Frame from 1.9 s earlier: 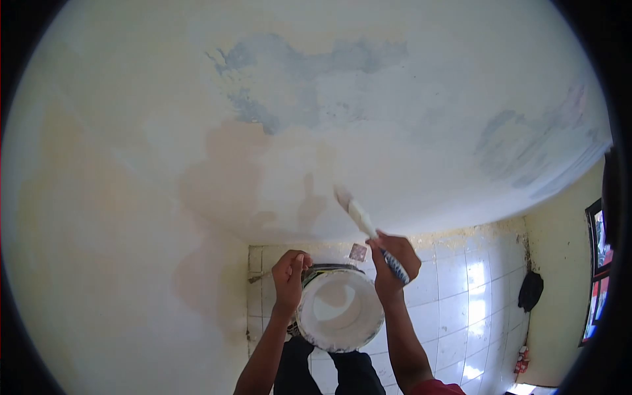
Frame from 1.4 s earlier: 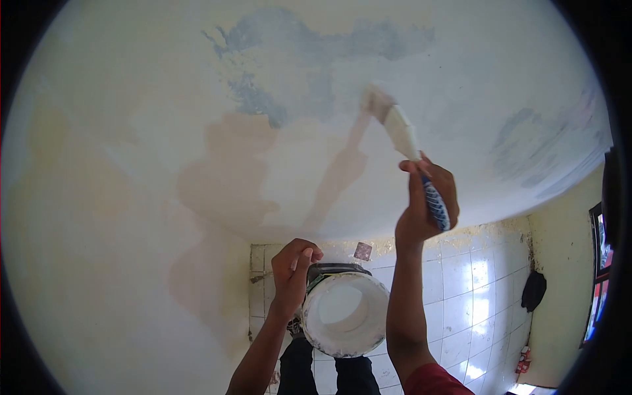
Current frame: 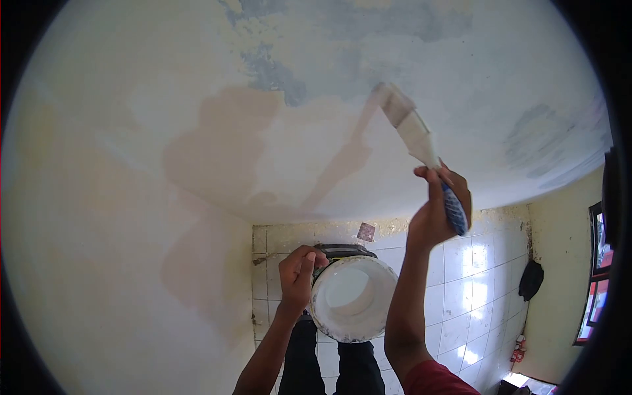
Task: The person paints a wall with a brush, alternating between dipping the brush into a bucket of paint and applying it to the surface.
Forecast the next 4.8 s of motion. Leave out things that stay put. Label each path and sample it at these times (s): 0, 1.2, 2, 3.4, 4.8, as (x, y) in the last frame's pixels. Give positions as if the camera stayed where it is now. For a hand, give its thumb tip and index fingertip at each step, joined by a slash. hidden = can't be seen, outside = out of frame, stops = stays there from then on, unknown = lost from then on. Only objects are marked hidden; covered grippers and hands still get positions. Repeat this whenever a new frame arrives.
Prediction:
paintbrush with blue and white handle: (427, 156) (304, 148) (300, 148) (452, 158) (504, 115)
left hand: (313, 254)/(322, 258) (246, 244)/(258, 249) (235, 254)/(248, 258) (295, 251)/(304, 258) (357, 249)/(364, 253)
right hand: (436, 174)/(443, 169) (305, 166)/(309, 162) (301, 169)/(307, 167) (446, 174)/(455, 171) (506, 132)/(515, 134)

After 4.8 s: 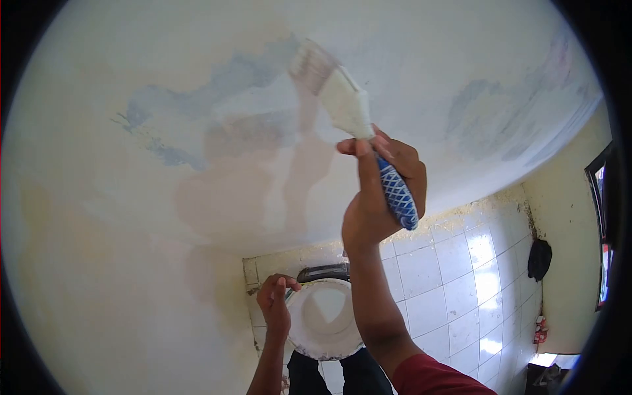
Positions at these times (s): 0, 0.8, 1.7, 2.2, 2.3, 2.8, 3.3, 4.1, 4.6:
paintbrush with blue and white handle: (360, 130) (400, 173) (438, 193) (430, 193) (414, 186) (454, 179) (443, 171) (427, 247) (422, 272)
left hand: (281, 280)/(291, 282) (272, 286)/(283, 289) (282, 289)/(290, 294) (305, 289)/(312, 294) (307, 288)/(314, 294) (323, 287)/(330, 293) (348, 282)/(353, 288) (374, 280)/(374, 269) (464, 151)/(463, 107)
right hand: (370, 148)/(381, 147) (402, 191)/(412, 189) (434, 203)/(440, 199) (427, 201)/(434, 197) (419, 195)/(425, 189) (449, 188)/(455, 184) (443, 182)/(449, 179) (426, 254)/(432, 249) (423, 278)/(427, 274)

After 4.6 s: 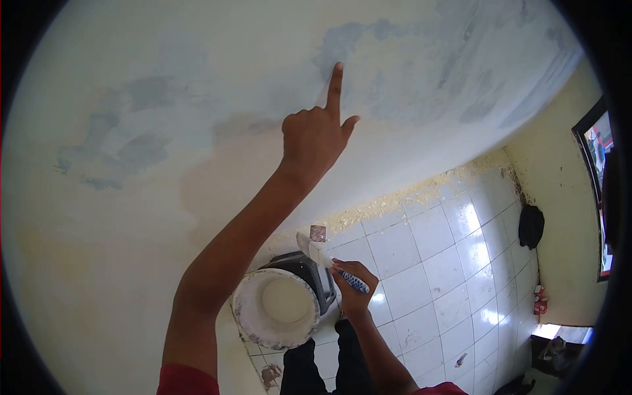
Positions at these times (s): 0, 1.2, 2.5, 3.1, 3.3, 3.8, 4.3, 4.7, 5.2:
paintbrush with blue and white handle: (331, 265) (274, 313) (271, 314) (275, 313) (277, 315) (276, 319) (275, 321) (276, 317) (272, 325)
left hand: (355, 120)/(334, 67) (245, 319)/(234, 307) (239, 319)/(234, 317) stops
right hand: (333, 271)/(336, 266) (275, 314)/(276, 311) (269, 316)/(272, 313) (272, 310)/(278, 314) (275, 313)/(281, 314) (275, 321)/(279, 318) (274, 322)/(278, 319) (279, 320)/(277, 317) (278, 326)/(272, 326)

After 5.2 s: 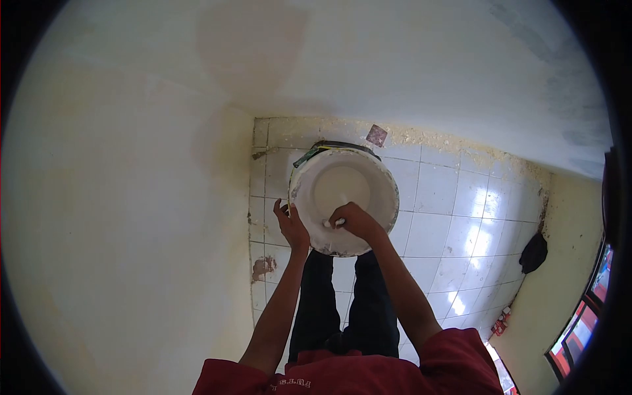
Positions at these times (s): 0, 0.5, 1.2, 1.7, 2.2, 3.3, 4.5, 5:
paintbrush with blue and white handle: (334, 223) (344, 205) (408, 262) (592, 159) hidden hidden hidden hidden
left hand: (292, 205)/(280, 199) (292, 205)/(280, 199) (303, 209)/(301, 199) (476, 178)/(477, 178) (524, 155)/(523, 155) (530, 144)/(530, 143) (551, 157)/(550, 156) (548, 156)/(547, 154)
right hand: (340, 226)/(334, 224) (345, 211)/(345, 206) (407, 273)/(409, 262) (586, 180)/(591, 170) unknown

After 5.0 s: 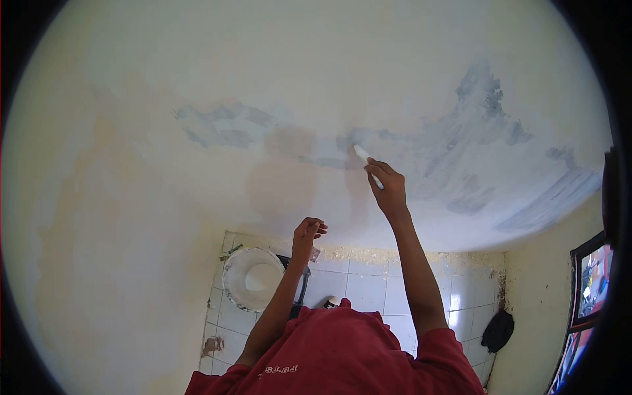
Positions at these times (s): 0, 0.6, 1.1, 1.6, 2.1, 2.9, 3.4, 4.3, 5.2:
paintbrush with blue and white handle: (367, 163) (384, 156) (394, 159) (392, 165) (413, 164) (372, 172) (351, 183) (350, 171) (318, 177)
right hand: (368, 177)/(364, 170) (384, 166)/(385, 160) (402, 170)/(404, 165) (398, 176)/(400, 170) (418, 173)/(420, 167) (371, 186)/(369, 178) (354, 196)/(351, 188) (355, 180)/(351, 172) (325, 187)/(317, 179)

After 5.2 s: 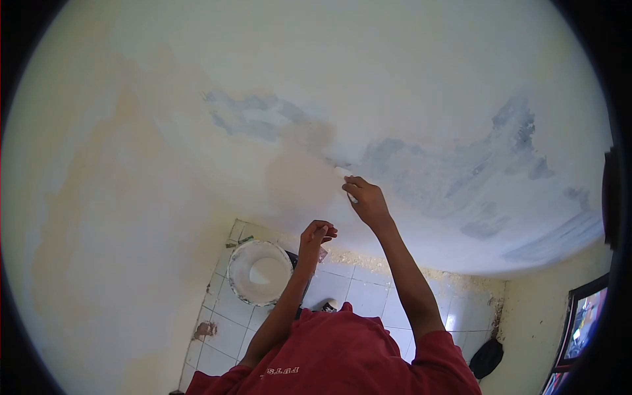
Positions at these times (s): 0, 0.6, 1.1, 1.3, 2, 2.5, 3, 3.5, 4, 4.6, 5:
paintbrush with blue and white handle: (346, 183) (338, 174) (381, 188) (386, 182) (417, 188) (404, 207) (412, 193) (424, 191) (417, 207) (468, 184) (409, 212)
left hand: (326, 227)/(332, 227) (314, 224)/(320, 224) (318, 222)/(325, 223) (328, 225)/(334, 226) (333, 229)/(340, 230) (342, 232)/(348, 233) (343, 233)/(351, 233) (355, 230)/(360, 232) (357, 228)/(363, 230) stops
right hand: (351, 193)/(345, 184) (339, 194)/(334, 184) (375, 209)/(376, 210) (377, 204)/(377, 204) (413, 205)/(411, 199) (405, 220)/(402, 215) (406, 213)/(405, 207) (421, 207)/(421, 202) (415, 222)/(414, 216) (461, 201)/(462, 201) (410, 226)/(407, 221)

